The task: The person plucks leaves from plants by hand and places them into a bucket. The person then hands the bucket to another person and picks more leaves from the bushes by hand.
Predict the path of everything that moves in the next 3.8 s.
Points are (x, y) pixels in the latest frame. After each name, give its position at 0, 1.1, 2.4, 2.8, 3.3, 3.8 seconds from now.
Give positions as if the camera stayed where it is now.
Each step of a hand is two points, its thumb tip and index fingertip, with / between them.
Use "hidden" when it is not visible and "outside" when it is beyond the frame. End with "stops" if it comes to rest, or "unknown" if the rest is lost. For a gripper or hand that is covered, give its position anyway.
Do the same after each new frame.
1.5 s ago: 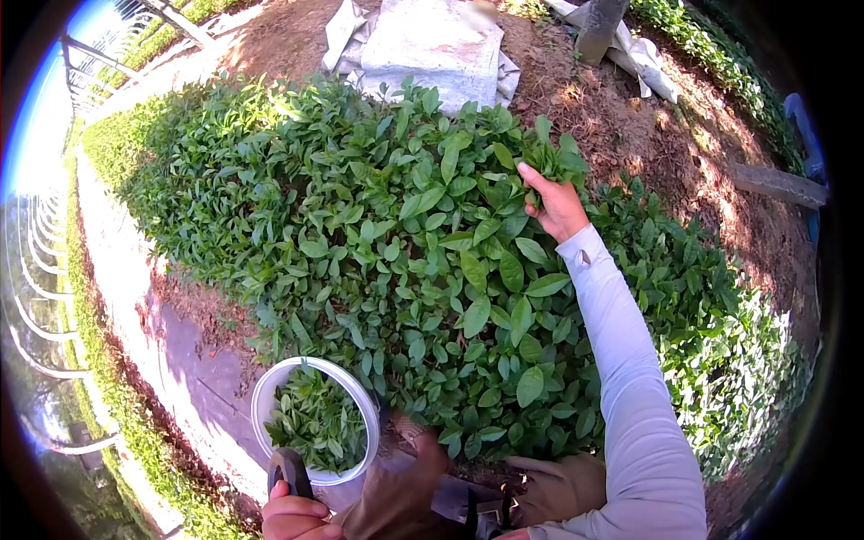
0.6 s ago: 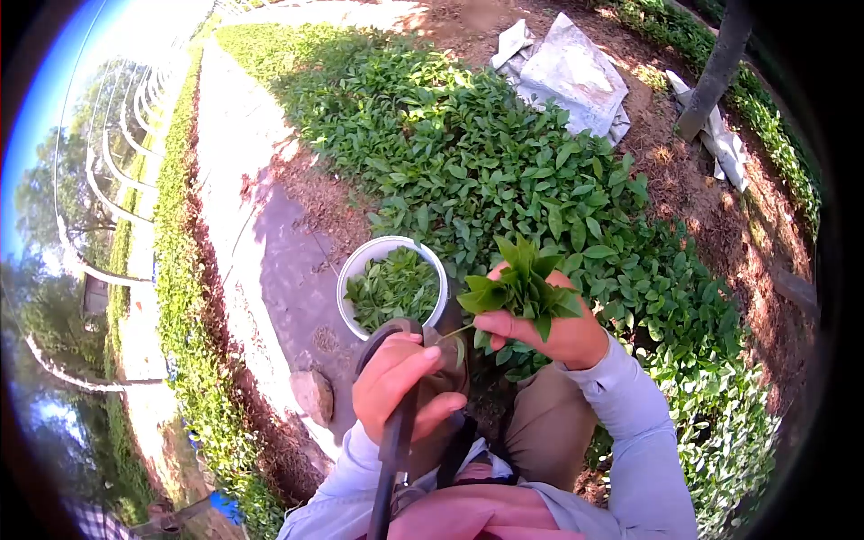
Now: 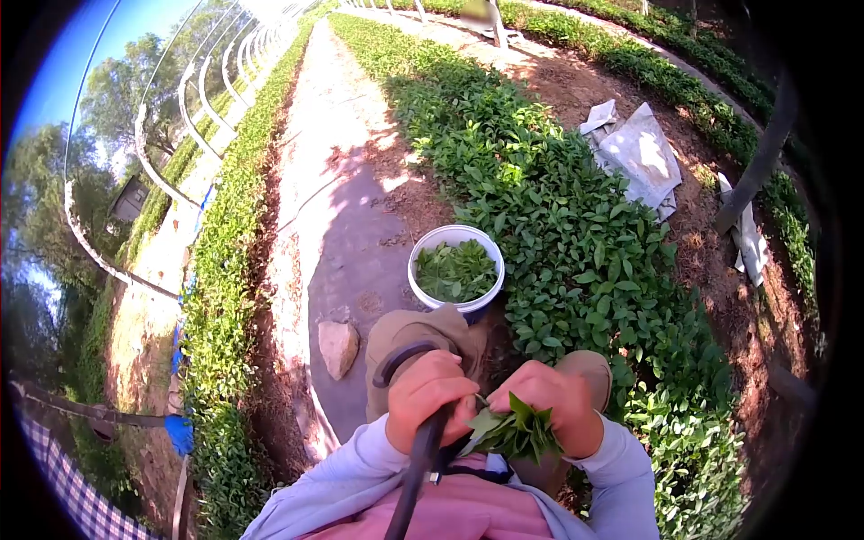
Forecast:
white and blue plastic bucket: (456, 271) (456, 273) (409, 177) stops
checkered umbrella with black hooked handle: (427, 439) (276, 330) hidden (264, 326) (297, 315) (348, 213)
bunch of plucked tea leaves: (514, 431) (447, 259) hidden hidden hidden hidden
left hand: (467, 391)/(473, 384) (302, 310)/(301, 296) unknown
right hand: (502, 423)/(503, 402) (464, 282)/(487, 264) unknown

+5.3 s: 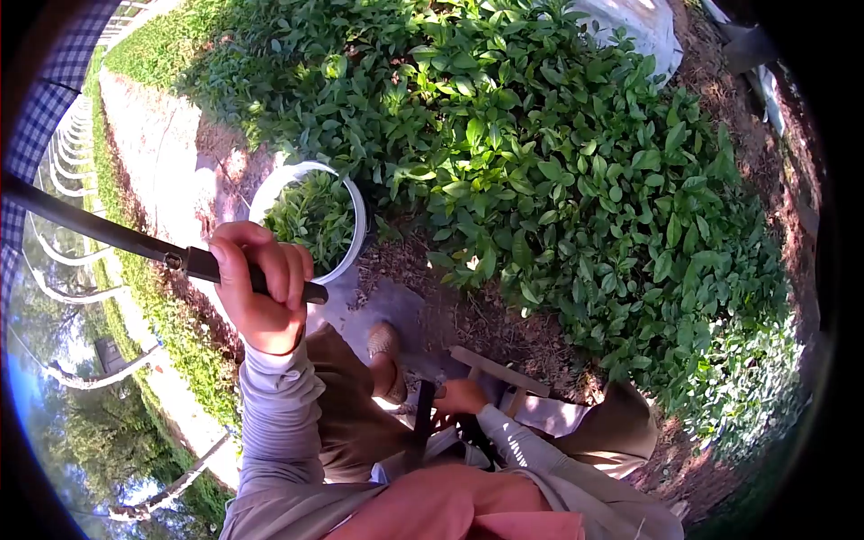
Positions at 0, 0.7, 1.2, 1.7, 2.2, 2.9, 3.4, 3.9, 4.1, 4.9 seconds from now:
checkered umbrella with black hooked handle: (200, 263) (127, 258) (152, 222) (142, 284) (31, 336) (152, 372) (236, 378) (198, 405) (200, 434) (223, 434)
wooden folding stool with pink webbing: (502, 375) (466, 391) (458, 367) (497, 364) (489, 371) (452, 383) stops
left hand: (207, 250)/(261, 237) (126, 226)/(156, 231) (159, 195)/(181, 210) (148, 250)/(187, 264) (20, 303)/(44, 314) (158, 349)/(200, 352) (246, 375)/(283, 367) (202, 394)/(237, 394) (202, 421)/(231, 410) (227, 420)/(242, 408)
right hand: (432, 402)/(443, 397) (442, 357)/(462, 348) (424, 357)/(432, 351) (425, 336)/(428, 335) (422, 331)/(428, 334) (480, 301)/(481, 305) (516, 296)/(523, 298) (482, 260)/(487, 247) (496, 247)/(506, 240) (465, 278)/(470, 272)

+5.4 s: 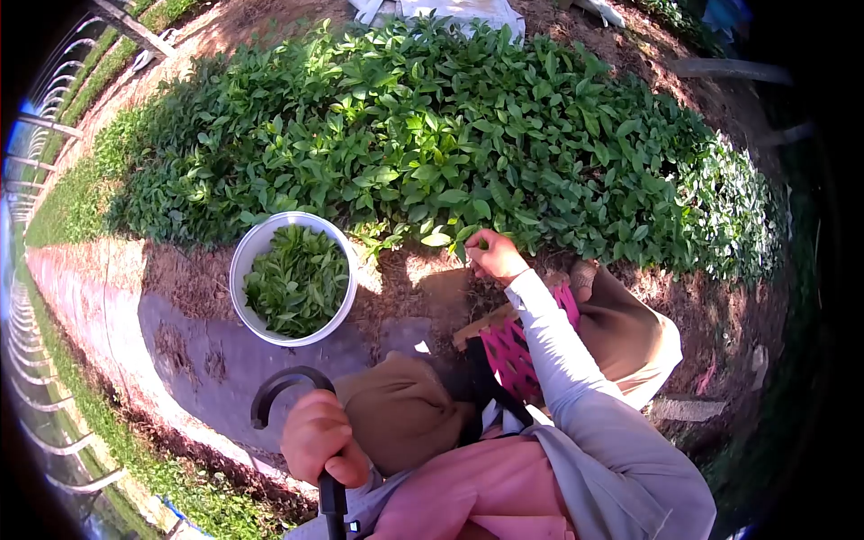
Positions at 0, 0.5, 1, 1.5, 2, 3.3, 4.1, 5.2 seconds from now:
checkered umbrella with black hooked handle: (332, 493) (338, 483) (344, 483) (357, 487) (353, 485) (355, 479) (354, 483) (272, 393)
bunch of plucked tea leaves: (475, 243) (515, 219) (492, 248) (497, 223) (498, 234) (443, 298) (520, 249) hidden
left hand: (337, 463)/(343, 431) (342, 446)/(346, 422) (349, 443)/(351, 420) (360, 443)/(360, 421) (356, 438)/(358, 420) (360, 435)/(360, 415) (359, 439)/(359, 417) (343, 440)/(348, 425)
right hand: (467, 253)/(471, 248) (503, 214)/(508, 214) (490, 249)/(486, 246) (493, 225)/(494, 217) (487, 231)/(490, 225) (432, 305)/(430, 302) (514, 242)/(509, 244) (365, 235)/(371, 237)

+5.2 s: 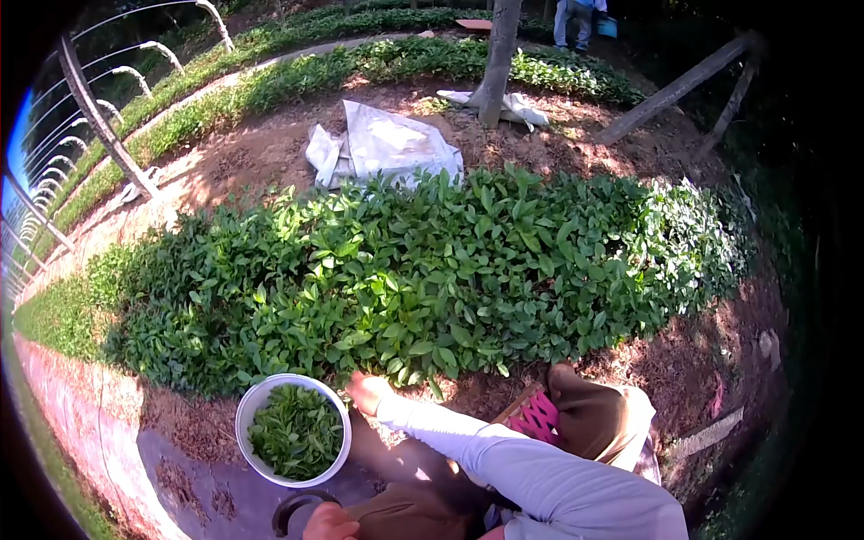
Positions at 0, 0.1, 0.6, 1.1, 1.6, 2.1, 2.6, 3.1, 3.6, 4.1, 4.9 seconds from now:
checkered umbrella with black hooked handle: (297, 510) (299, 514) (317, 516) outside outside outside outside outside outside outside outside
bunch of plucked tea leaves: hidden hidden hidden (359, 387) (403, 392) (438, 390) (401, 337) (420, 331) (423, 356) (394, 329) (408, 359)
left hand: (353, 537)/(356, 529) (356, 537)/(360, 530) outside/(371, 535) (360, 536)/(355, 530) (361, 539)/(355, 537) (370, 525)/(367, 515) (374, 519)/(369, 509) (371, 520)/(366, 510) (366, 520)/(359, 510) (373, 521)/(369, 511) (371, 513)/(366, 504)
right hand: (351, 390)/(357, 390) (355, 390)/(358, 389) (363, 411)/(366, 411) (368, 408)/(365, 401) (393, 411)/(389, 397) (426, 385)/(422, 386) (393, 339)/(400, 328) (405, 330)/(414, 324) (410, 342)/(409, 340) (387, 334)/(388, 325) (400, 353)/(404, 351)

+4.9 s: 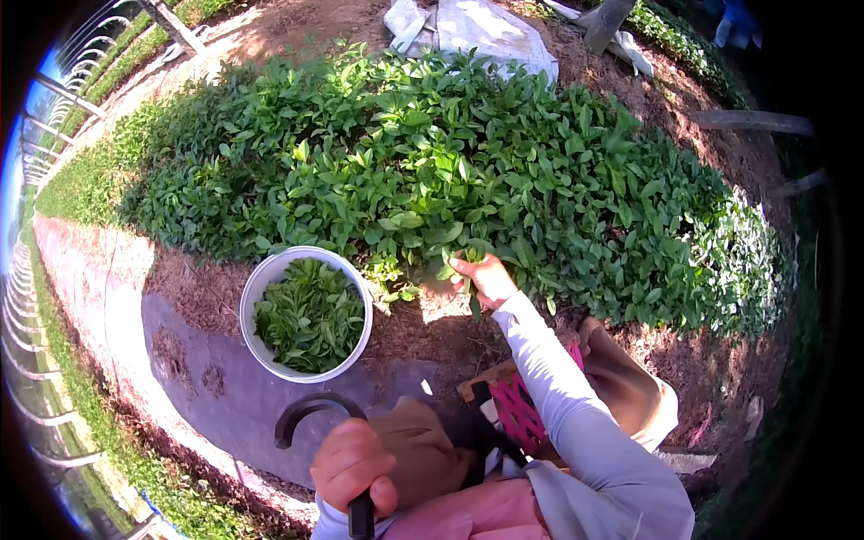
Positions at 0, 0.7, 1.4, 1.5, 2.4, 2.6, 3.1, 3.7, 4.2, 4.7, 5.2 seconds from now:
white and blue plastic bucket: (306, 313) (306, 313) (306, 313) (306, 313) (304, 316) (308, 316) (325, 214) (721, 139) (699, 156) (697, 127) (715, 114)
checkered umbrella with black hooked handle: (360, 514) (362, 517) (354, 513) (353, 518) (287, 477) (336, 516) outside (511, 493) (532, 259) (531, 226) (535, 201)
bunch of plucked tea leaves: (462, 263) (473, 227) (440, 175) (437, 189) (336, 306) hidden hidden hidden hidden hidden hidden
left hand: (393, 475)/(389, 460) (394, 474)/(389, 460) (389, 473)/(382, 460) (388, 476)/(382, 462) (353, 514)/(354, 504) outside/(388, 531) outside (553, 498)/(545, 503) (561, 240)/(563, 234) (552, 213)/(554, 209) (557, 189)/(551, 186)
right hand: (456, 255)/(460, 253) (454, 226)/(457, 223) (426, 192)/(432, 185) (420, 196)/(425, 193) (349, 325)/(358, 329) (354, 330)/(359, 336) (454, 255)/(440, 271) (728, 180)/(720, 182) (725, 190)/(718, 196) (728, 155)/(722, 163) (738, 160)/(733, 163)

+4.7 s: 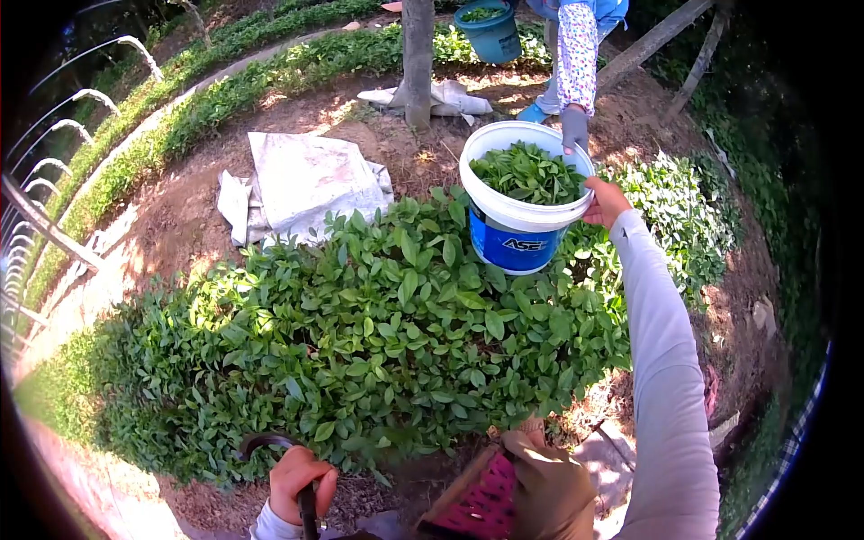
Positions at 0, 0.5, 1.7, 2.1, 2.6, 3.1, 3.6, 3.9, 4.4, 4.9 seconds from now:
white and blue plastic bucket: (524, 193) (544, 152) (566, 122) (567, 127) (555, 120) (543, 110) (543, 110) (543, 110) (543, 110) hidden
checkered umbrella with black hooked handle: (306, 502) (299, 487) (301, 481) (305, 475) (309, 477) (322, 471) (324, 488) (294, 515) outside (234, 533)
wooden folding stool with pink webbing: (475, 497) (475, 497) (475, 497) (475, 497) (475, 497) (475, 497) (475, 497) (475, 497) (475, 497) (488, 522)
thin dark incense stick: (537, 153) (537, 153) (537, 153) (537, 153) (521, 114) (508, 77) (383, 51) (233, 338) (204, 523) (114, 486)
left hand: (332, 472)/(329, 472) (324, 456)/(319, 454) (324, 447)/(318, 447) (323, 440)/(319, 441) (327, 443)/(322, 443) (339, 437)/(335, 436) (342, 453)/(340, 450) (310, 489)/(297, 469) (261, 509)/(260, 507) (219, 490)/(227, 501)
right hand: (586, 181)/(583, 194) (601, 175)/(599, 178) (574, 156)/(569, 151) (570, 159)/(568, 158) (539, 128)/(538, 123) (524, 113)/(526, 113) (431, 105)/(434, 101) (289, 415)/(289, 409) (288, 504)/(285, 497) (460, 529)/(454, 519)

